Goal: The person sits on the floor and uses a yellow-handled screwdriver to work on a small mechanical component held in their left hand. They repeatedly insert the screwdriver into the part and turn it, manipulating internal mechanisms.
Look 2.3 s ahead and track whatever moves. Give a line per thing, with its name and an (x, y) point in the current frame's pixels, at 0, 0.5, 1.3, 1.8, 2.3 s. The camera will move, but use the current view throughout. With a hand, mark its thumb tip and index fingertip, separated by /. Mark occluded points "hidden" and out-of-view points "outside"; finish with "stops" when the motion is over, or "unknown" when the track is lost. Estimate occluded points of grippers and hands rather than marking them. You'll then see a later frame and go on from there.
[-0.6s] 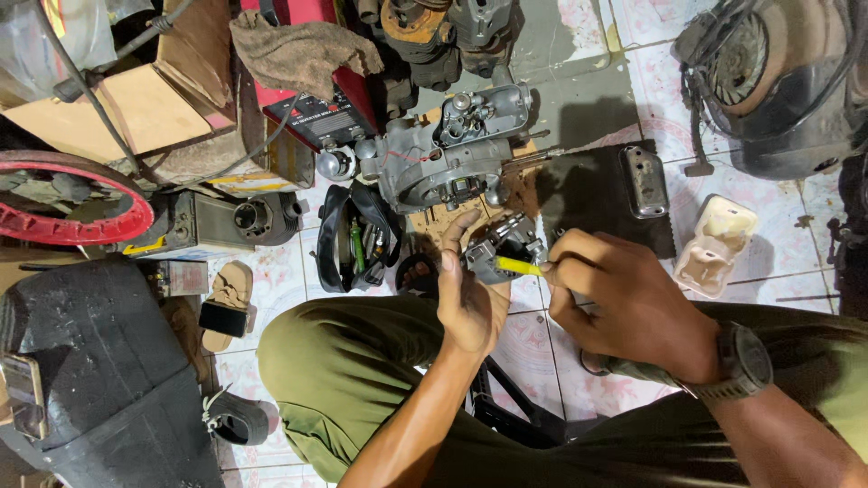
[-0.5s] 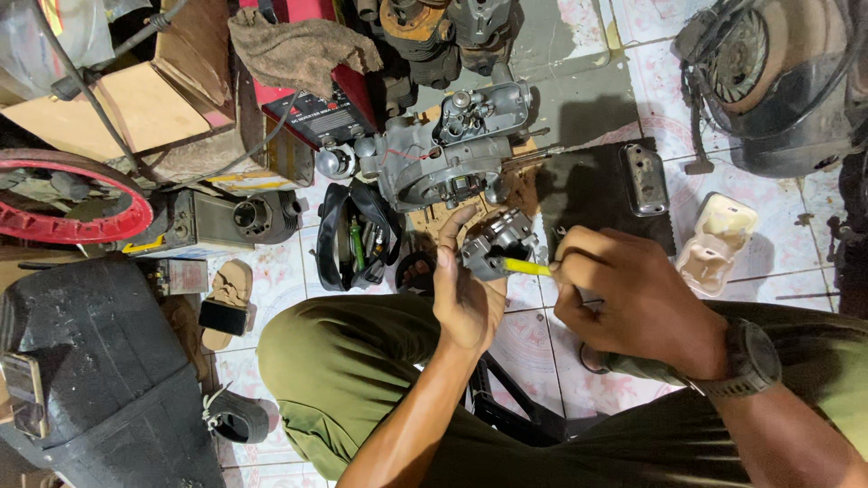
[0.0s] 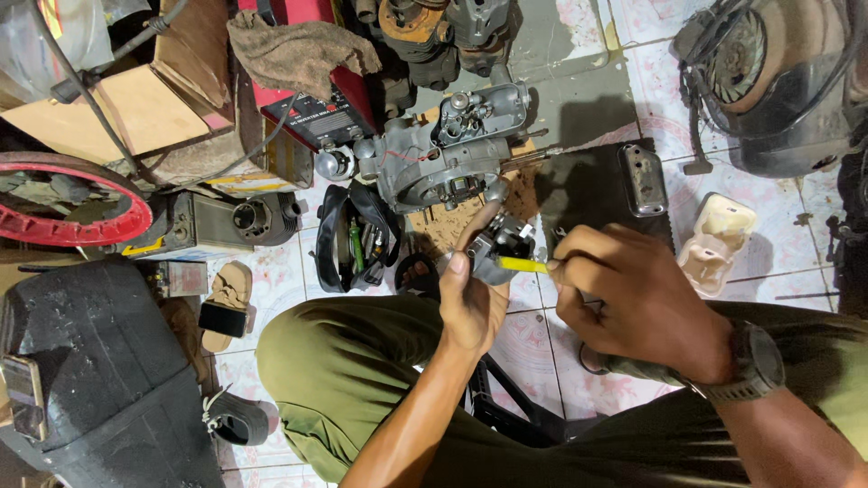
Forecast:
yellow-handled screwdriver: (529, 266) (532, 263) (525, 260) (540, 249) (526, 260)
left hand: (459, 255)/(493, 207) (460, 251)/(475, 208) (470, 257)/(480, 201) (446, 252)/(485, 210) (452, 253)/(487, 212)
right hand: (562, 279)/(571, 284) (562, 269)/(569, 278) (561, 267)/(558, 271) (572, 257)/(570, 259) (564, 269)/(562, 270)

